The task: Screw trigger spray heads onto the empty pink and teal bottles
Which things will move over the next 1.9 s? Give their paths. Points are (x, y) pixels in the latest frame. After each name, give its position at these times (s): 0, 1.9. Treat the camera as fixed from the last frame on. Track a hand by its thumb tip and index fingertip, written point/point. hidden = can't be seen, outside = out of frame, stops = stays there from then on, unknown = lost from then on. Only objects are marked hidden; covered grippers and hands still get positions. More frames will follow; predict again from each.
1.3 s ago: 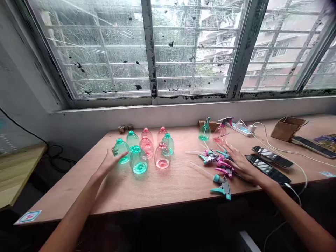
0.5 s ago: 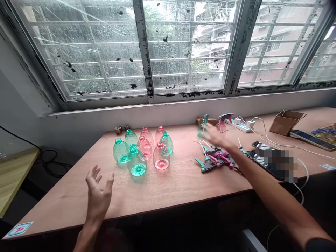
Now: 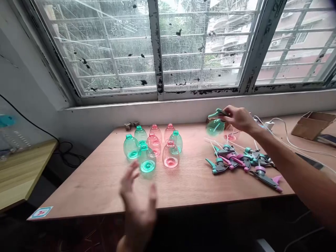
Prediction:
teal bottle: (215, 127) (130, 158)
teal and grey spray head: (219, 113) (208, 181)
pink bottle: (232, 133) (237, 126)
left hand: (153, 185)/(133, 168) (125, 158)/(103, 150)
right hand: (218, 118)/(222, 116) (244, 104)/(240, 104)

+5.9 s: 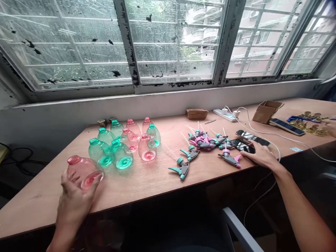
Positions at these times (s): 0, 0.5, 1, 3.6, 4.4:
pink bottle: (85, 173) (86, 173) (85, 173) (81, 178) (81, 178)
left hand: (104, 177)/(66, 168) (104, 176)/(68, 168) (105, 178)/(69, 167) (152, 180)/(153, 167) (152, 181)/(153, 169)
right hand: (242, 149)/(248, 141) (245, 154)/(251, 146) (239, 149)/(247, 141) (191, 170)/(190, 155) (186, 172)/(182, 157)

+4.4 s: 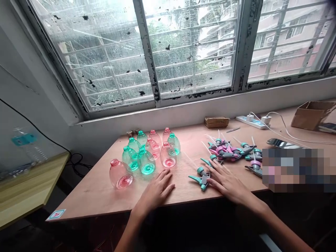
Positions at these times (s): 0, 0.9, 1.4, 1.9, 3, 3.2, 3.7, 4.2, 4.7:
pink bottle: (168, 155) (170, 164) (174, 169) (171, 168) (186, 176) stops
pink and grey spray head: hidden (225, 156) (225, 159) (226, 163) (213, 174) stops
left hand: (173, 185)/(174, 174) (177, 168)/(165, 154) (172, 179)/(167, 160) (170, 179)/(162, 159) (184, 194)/(172, 161) stops
right hand: (207, 180)/(202, 164) (224, 156)/(223, 148) unknown

